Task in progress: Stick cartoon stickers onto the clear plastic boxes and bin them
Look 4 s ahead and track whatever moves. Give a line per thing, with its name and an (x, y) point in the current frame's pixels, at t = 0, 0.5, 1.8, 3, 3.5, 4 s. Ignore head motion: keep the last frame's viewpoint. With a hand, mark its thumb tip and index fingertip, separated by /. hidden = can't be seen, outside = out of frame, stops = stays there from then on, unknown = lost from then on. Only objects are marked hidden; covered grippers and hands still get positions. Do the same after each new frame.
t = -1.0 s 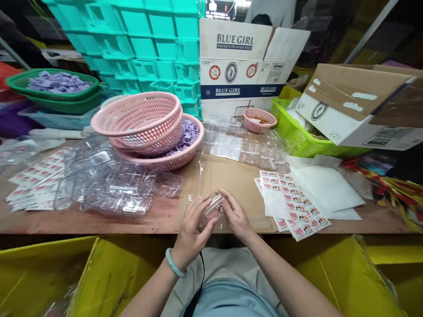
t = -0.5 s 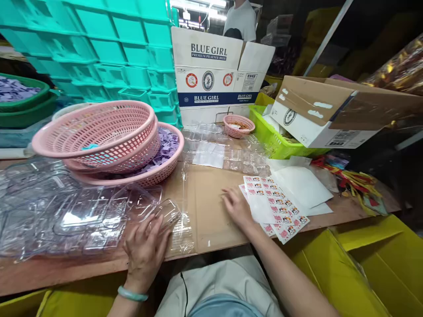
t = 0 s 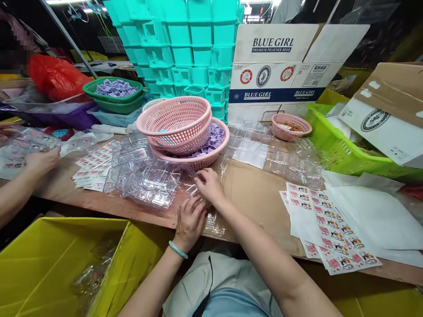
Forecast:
clear plastic box: (200, 207) (208, 190) (220, 170) stops
clear plastic box: (192, 184) (260, 187) (254, 190) (249, 207) (251, 196) (251, 196)
partly used cartoon sticker sheet: (311, 216) (311, 216) (311, 216) (311, 216) (304, 226) (297, 224)
left hand: (201, 211)/(206, 201) (209, 198)/(208, 183) (228, 182)/(231, 174) (250, 208)/(251, 187) (283, 239)/(282, 224) (291, 223)/(289, 222)
right hand: (196, 179)/(196, 174) (260, 187)/(259, 191) (263, 194)/(259, 196) (262, 209)/(255, 197) (311, 261)/(301, 237) (289, 226)/(286, 211)

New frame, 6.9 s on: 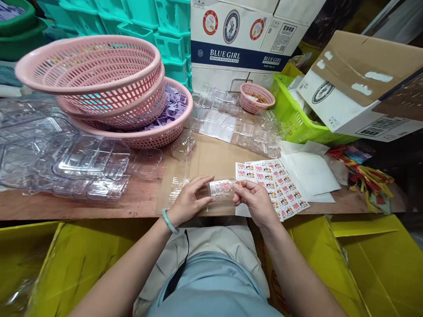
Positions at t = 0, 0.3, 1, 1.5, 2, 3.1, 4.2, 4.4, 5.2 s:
clear plastic box: (220, 188) (219, 188) (213, 177) (217, 191) (217, 196) (214, 199) (215, 194) (218, 195) (219, 197)
cartoon sticker: (230, 186) (229, 186) (224, 178) (233, 173) (221, 193) (218, 198) (218, 200) (220, 199) (221, 200)
left hand: (214, 198)/(216, 178) (217, 202)/(217, 179) (218, 180)/(219, 179) (208, 187)/(209, 177) (212, 204)/(210, 186) (212, 207)/(213, 187) (214, 197)/(208, 185) (215, 198)/(208, 184) (215, 201)/(206, 187)
right hand: (233, 185)/(234, 192) (233, 185)/(237, 195) (229, 177)/(229, 173) (234, 168)/(235, 170) (225, 186)/(226, 190) (220, 192)/(222, 197) (222, 197)/(219, 196) (227, 194)/(227, 188) (227, 193)/(228, 186)

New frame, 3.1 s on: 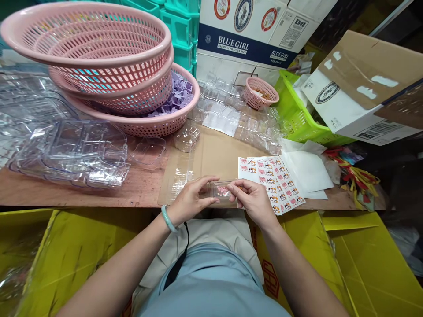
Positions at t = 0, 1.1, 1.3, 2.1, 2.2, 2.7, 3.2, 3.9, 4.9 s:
clear plastic box: (219, 191) (220, 187) (222, 188) (222, 190) (223, 191) (194, 160) (182, 154) stops
clear plastic box: hidden hidden hidden hidden hidden hidden (282, 148) (218, 169) (213, 167)
partly used cartoon sticker sheet: (258, 182) (258, 182) (258, 182) (258, 182) (258, 182) (258, 182) (258, 182) (259, 183) (248, 194)
cartoon sticker: (224, 190) (222, 192) (224, 192) (225, 193) (226, 193) (196, 163) (185, 159) stops
left hand: (217, 199)/(219, 180) (221, 189)/(213, 177) (222, 190)/(214, 177) (222, 193)/(212, 180) (222, 194)/(212, 180) (192, 166)/(190, 157) (223, 176)/(230, 164) (217, 178)/(223, 160) (243, 181)/(244, 181)
right hand: (228, 185)/(228, 190) (229, 189)/(225, 188) (233, 187)/(233, 181) (233, 186)/(233, 180) (243, 185)/(234, 182) (210, 157)/(205, 151) (275, 154)/(279, 149) (244, 190)/(244, 175) (239, 181)/(234, 170)

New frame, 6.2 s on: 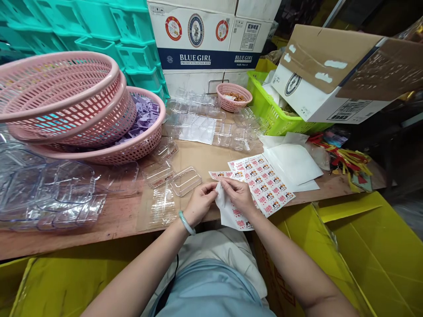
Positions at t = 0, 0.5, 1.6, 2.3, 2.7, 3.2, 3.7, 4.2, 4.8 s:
clear plastic box: (186, 181) (186, 181) (191, 195) (187, 198) (187, 199) (188, 198) (191, 195) (194, 195) (199, 196)
cartoon sticker: (222, 180) (262, 157) (198, 188) (194, 198) (192, 199) (193, 199) (196, 198) (197, 198) (200, 199)
left hand: (222, 192)/(226, 185) (221, 194)/(217, 178) (189, 198)/(191, 186) (189, 214)/(194, 185) (189, 215)/(195, 186) (189, 217)/(195, 186) (190, 201)/(195, 187) (192, 200)/(196, 187) (193, 203)/(195, 189)
right hand: (222, 183)/(217, 180) (261, 161)/(258, 154) (198, 182)/(200, 187) (191, 193)/(196, 198) (186, 195)/(194, 200) (188, 196)/(194, 201) (196, 192)/(194, 186) (205, 190)/(196, 183) (208, 189)/(217, 175)

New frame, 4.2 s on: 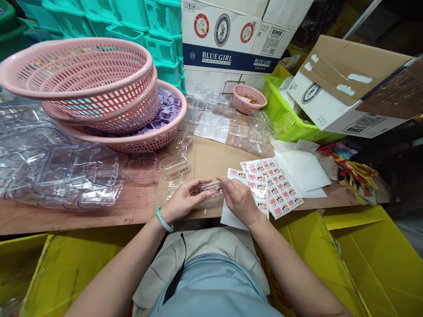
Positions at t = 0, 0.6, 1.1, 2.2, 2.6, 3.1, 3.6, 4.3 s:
clear plastic box: (211, 190) (215, 191) (197, 188) (186, 177) stops
partly used cartoon sticker sheet: (246, 199) (246, 199) (246, 199) (246, 202) (253, 202) (238, 218) (239, 231) (253, 221)
cartoon sticker: (214, 193) (217, 194) (200, 191) (195, 182) stops
cartoon sticker: hidden hidden hidden hidden hidden (236, 183) (239, 186) (261, 178)
left hand: (213, 194)/(213, 182) (214, 196)/(213, 184) (194, 195)/(196, 179) (220, 167)/(215, 160) (243, 193)/(241, 196) (242, 191)/(242, 186) (239, 195)/(245, 199) (262, 186)/(269, 188)
right hand: (224, 186)/(215, 179) (226, 186)/(234, 173) (209, 182)/(205, 172) (219, 228)/(223, 197) (263, 227)/(259, 204) (245, 198)/(238, 181) (242, 192)/(234, 184) (264, 180)/(260, 174)

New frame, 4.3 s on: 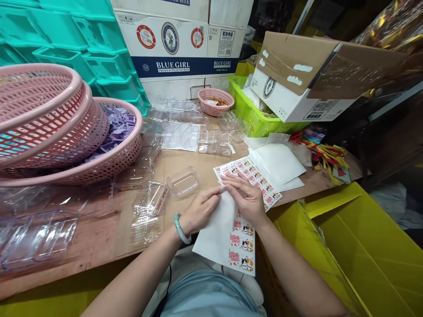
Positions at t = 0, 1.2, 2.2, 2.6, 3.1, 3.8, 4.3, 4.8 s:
clear plastic box: (183, 181) (183, 181) (190, 201) (192, 205) (190, 212) (191, 211) (188, 208) (194, 210)
partly used cartoon sticker sheet: (228, 232) (240, 190) (232, 193) stops
cartoon sticker: (223, 186) hidden (199, 192) (191, 203) (189, 211) (190, 210) (189, 209) (194, 211)
left hand: (225, 195)/(234, 195) (215, 196)/(222, 191) (187, 207)/(187, 199) (185, 215)/(186, 195) (185, 221)/(188, 200) (184, 221)/(187, 199) (186, 211)/(186, 202) (187, 214)/(187, 204)
right hand: (227, 188)/(222, 182) (217, 201)/(210, 195) (203, 187)/(206, 187) (191, 198)/(197, 201) (187, 205)/(197, 208) (187, 204)/(197, 209) (193, 203)/(195, 204) (217, 194)/(223, 180)

